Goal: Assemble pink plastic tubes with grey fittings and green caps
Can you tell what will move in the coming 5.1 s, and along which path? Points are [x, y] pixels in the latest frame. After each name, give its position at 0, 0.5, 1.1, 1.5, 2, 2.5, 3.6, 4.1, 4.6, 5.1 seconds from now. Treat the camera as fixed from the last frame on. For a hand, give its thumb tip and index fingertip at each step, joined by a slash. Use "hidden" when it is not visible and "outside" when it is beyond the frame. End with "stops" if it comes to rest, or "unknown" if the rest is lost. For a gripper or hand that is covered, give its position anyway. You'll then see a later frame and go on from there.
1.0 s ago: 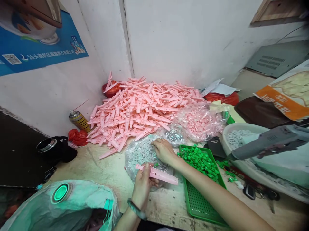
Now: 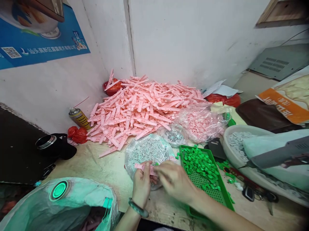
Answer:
pink plastic tube body: [153, 170] [157, 172] [158, 170] [155, 167] [154, 168] [161, 183] [156, 182] [154, 166] [156, 164] [156, 163]
left hand: [151, 161]/[154, 163] [153, 161]/[155, 164] [153, 159]/[155, 162] [154, 158]/[158, 163] [150, 159]/[151, 160] [157, 175]/[155, 163] [157, 167]/[154, 164] [154, 157]/[151, 154] [154, 161]/[155, 155] [157, 157]/[155, 156]
right hand: [160, 168]/[151, 165] [160, 148]/[158, 150] [158, 147]/[156, 149] [160, 167]/[155, 171] [162, 185]/[150, 173] [161, 158]/[161, 160] [149, 135]/[145, 127] [162, 164]/[155, 155] [162, 168]/[154, 158] [161, 169]/[152, 161]

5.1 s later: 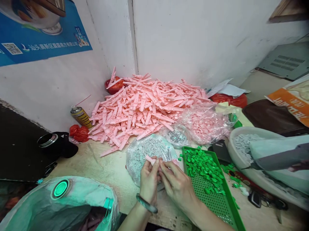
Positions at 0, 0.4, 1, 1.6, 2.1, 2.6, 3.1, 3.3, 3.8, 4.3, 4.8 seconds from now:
pink plastic tube body: [158, 166] [161, 167] [161, 162] [163, 161] [162, 161] [163, 167] [166, 168] [165, 168] [165, 168] [161, 166] [165, 172]
left hand: [160, 159]/[158, 158] [155, 155]/[152, 154] [156, 156]/[151, 156] [160, 155]/[151, 154] [159, 157]/[149, 154] [161, 163]/[149, 158] [163, 163]/[152, 158] [163, 163]/[151, 158] [163, 161]/[152, 158] [157, 155]/[152, 153] [159, 161]/[159, 160]
right hand: [163, 172]/[154, 163] [165, 168]/[164, 173] [198, 127]/[197, 125] [187, 141]/[182, 137] [185, 165]/[176, 161] [186, 171]/[177, 171] [192, 174]/[183, 169] [193, 175]/[184, 170] [190, 174]/[181, 172] [190, 167]/[179, 161] [181, 156]/[176, 154]

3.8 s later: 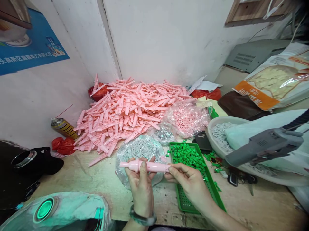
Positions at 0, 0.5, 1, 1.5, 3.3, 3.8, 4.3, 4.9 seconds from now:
pink plastic tube body: [149, 167] [147, 166] [152, 171] [151, 168] hidden hidden [156, 176] [157, 174]
left hand: [145, 160]/[136, 160] [143, 156]/[139, 155] [146, 162]/[145, 161] [147, 159]/[143, 161] unknown
right hand: [169, 168]/[165, 168] [172, 161]/[164, 158] [166, 152]/[162, 151] [162, 174]/[155, 170] unknown

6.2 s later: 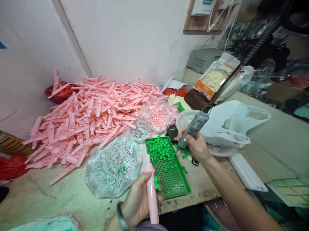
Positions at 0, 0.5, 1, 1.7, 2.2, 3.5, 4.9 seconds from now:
pink plastic tube body: [152, 191] [158, 192] [158, 190] [160, 189] [143, 175] hidden hidden
grey electric screwdriver: [193, 129] hidden hidden [224, 202] [209, 150] [180, 132] [180, 132]
left hand: [155, 170]/[154, 172] [159, 169]/[159, 173] [157, 166]/[162, 173] [157, 169]/[164, 180] [135, 156]/[143, 161] [91, 171]/[88, 182] unknown

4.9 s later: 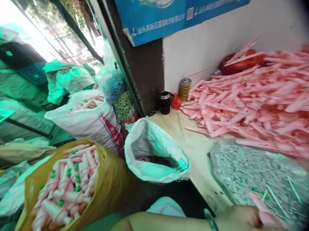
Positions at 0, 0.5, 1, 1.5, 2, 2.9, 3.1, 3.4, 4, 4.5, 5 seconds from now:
pink plastic tube body: hidden hidden [241, 198] outside [308, 217] [286, 201] [274, 195] [274, 196] [286, 200] [292, 204] [298, 223]

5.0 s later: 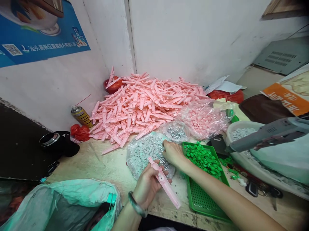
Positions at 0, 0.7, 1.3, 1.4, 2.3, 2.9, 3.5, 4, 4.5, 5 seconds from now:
pink plastic tube body: [164, 182] [165, 181] [165, 179] [166, 180] [163, 170] [167, 166] [167, 164] [172, 163] [166, 161] [165, 155]
pink plastic tube half shell: hidden hidden hidden hidden [161, 124] [165, 163] [165, 162] hidden hidden hidden
left hand: [160, 168]/[160, 162] [166, 171]/[161, 160] [167, 169]/[163, 160] [169, 168]/[166, 161] [156, 159]/[153, 158] [163, 162]/[163, 158] [165, 156]/[163, 156] [165, 153]/[162, 151] [157, 153]/[164, 154] [164, 153]/[152, 148]
right hand: [168, 150]/[163, 146] [164, 150]/[164, 150] [167, 160]/[163, 162] [168, 163]/[162, 167] [164, 129]/[160, 120] [173, 170]/[166, 162] [171, 170]/[162, 160] [175, 170]/[180, 172] [204, 121]/[199, 121] [188, 135]/[184, 135]

